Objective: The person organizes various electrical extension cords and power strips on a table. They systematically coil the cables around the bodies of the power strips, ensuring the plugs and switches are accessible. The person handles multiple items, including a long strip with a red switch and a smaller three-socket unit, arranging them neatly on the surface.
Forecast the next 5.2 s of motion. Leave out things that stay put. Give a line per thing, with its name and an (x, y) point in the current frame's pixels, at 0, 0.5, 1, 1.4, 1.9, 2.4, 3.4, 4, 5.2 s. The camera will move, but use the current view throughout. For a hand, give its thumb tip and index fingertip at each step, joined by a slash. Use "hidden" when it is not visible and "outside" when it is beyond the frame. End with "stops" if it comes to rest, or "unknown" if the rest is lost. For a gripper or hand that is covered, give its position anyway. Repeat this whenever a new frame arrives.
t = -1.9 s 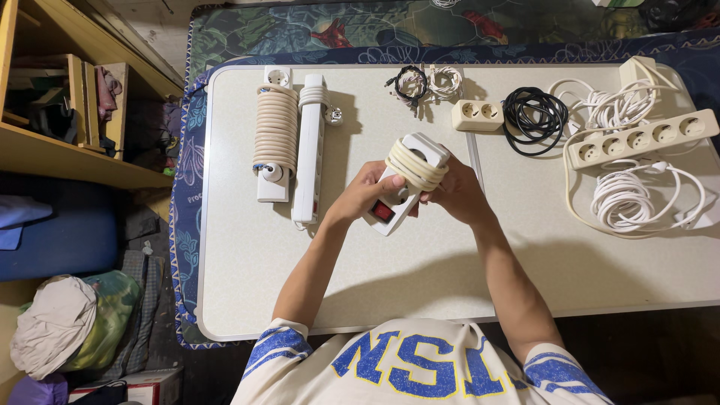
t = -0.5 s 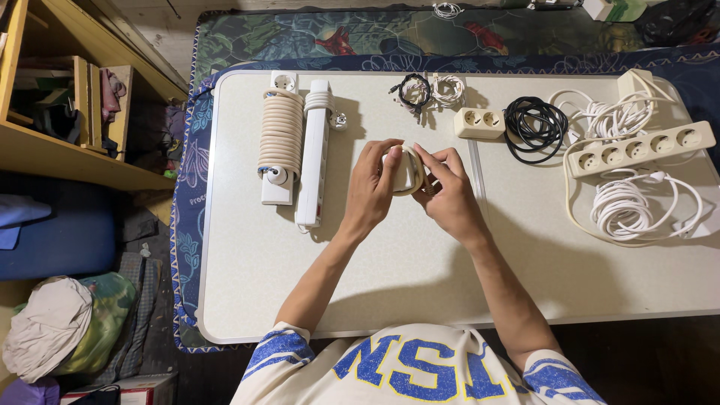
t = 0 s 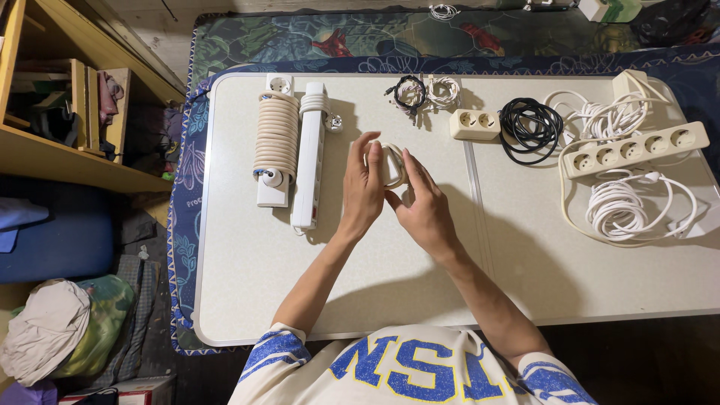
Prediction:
small white power strip wrapped in cream cord: (390, 168) (399, 161) (399, 169) (387, 166) (370, 162) (366, 149) (368, 117) (361, 98) (360, 98)
left hand: (375, 147)/(377, 135) (377, 146)/(388, 138) (407, 184)/(374, 157) (399, 173)/(376, 123) (378, 158)/(348, 141) (375, 149)/(345, 122) (381, 128)/(348, 99) (373, 108)/(353, 88) (385, 121)/(360, 93)
right hand: (386, 194)/(406, 148) (398, 186)/(424, 146) (412, 169)/(415, 147) (397, 158)/(401, 137) (378, 147)/(384, 128) (382, 162)/(384, 121) (390, 122)/(392, 109) (383, 110)/(386, 93) (395, 125)/(399, 109)

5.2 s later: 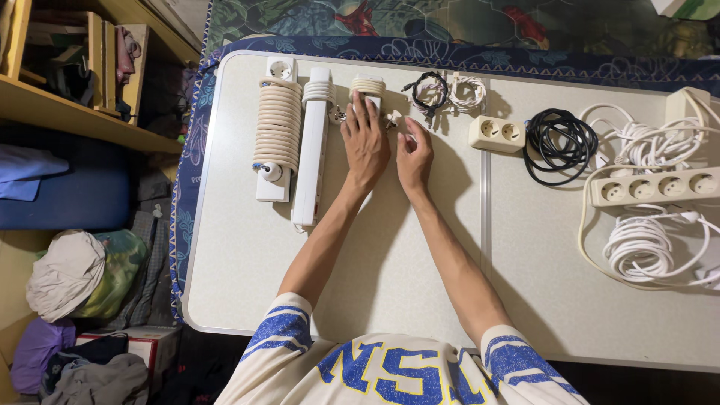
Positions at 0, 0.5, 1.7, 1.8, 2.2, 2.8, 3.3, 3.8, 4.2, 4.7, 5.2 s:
small white power strip wrapped in cream cord: (366, 104) (382, 123) stops
white three-socket power strip with red switch: outside outside outside outside outside outside outside outside outside outside (687, 281)
long cream five-socket power strip with cord: (668, 187) (668, 187) (668, 187) (668, 187) (668, 187) (668, 187) (668, 187) (668, 187) (668, 187) (668, 187) outside
left hand: (391, 130)/(366, 99) (409, 153)/(402, 154) (479, 200)/(468, 162) (467, 196)/(451, 163) (467, 228)/(455, 253) (541, 243)/(533, 244) (614, 273)/(603, 268) (691, 300)/(700, 273) (701, 289)/outside outside (647, 255)/(642, 255)
right hand: (401, 135)/(407, 118) (416, 162)/(428, 151) (482, 192)/(467, 165) (474, 223)/(455, 193) (496, 218)/(490, 246) (547, 247)/(542, 262) (623, 271)/(621, 261) outside outside outside outside

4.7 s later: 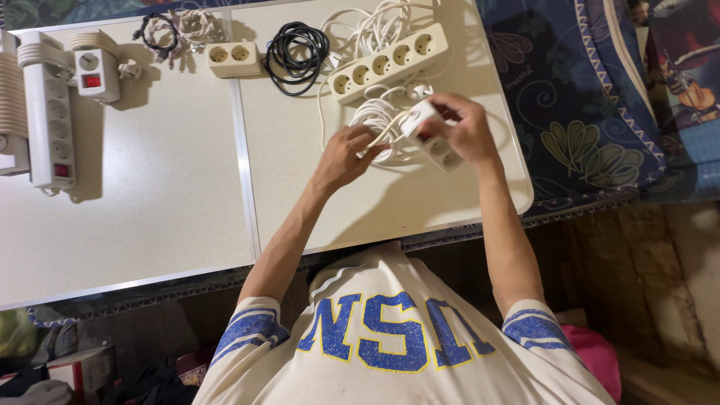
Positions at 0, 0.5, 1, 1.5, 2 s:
white three-socket power strip with red switch: (432, 136) (376, 131) (347, 142) (338, 152) (338, 152)
long cream five-socket power strip with cord: (387, 63) (388, 56) (383, 54) (383, 54) (410, 52)
left hand: (384, 148)/(379, 142) (270, 106)/(264, 106) (253, 130)/(273, 111) (299, 89)/(307, 78) (353, 58)/(357, 58)
right hand: (422, 127)/(420, 108) (348, 102)/(368, 92) (321, 108)/(344, 124) (356, 90)/(360, 85) (410, 29)/(413, 27)

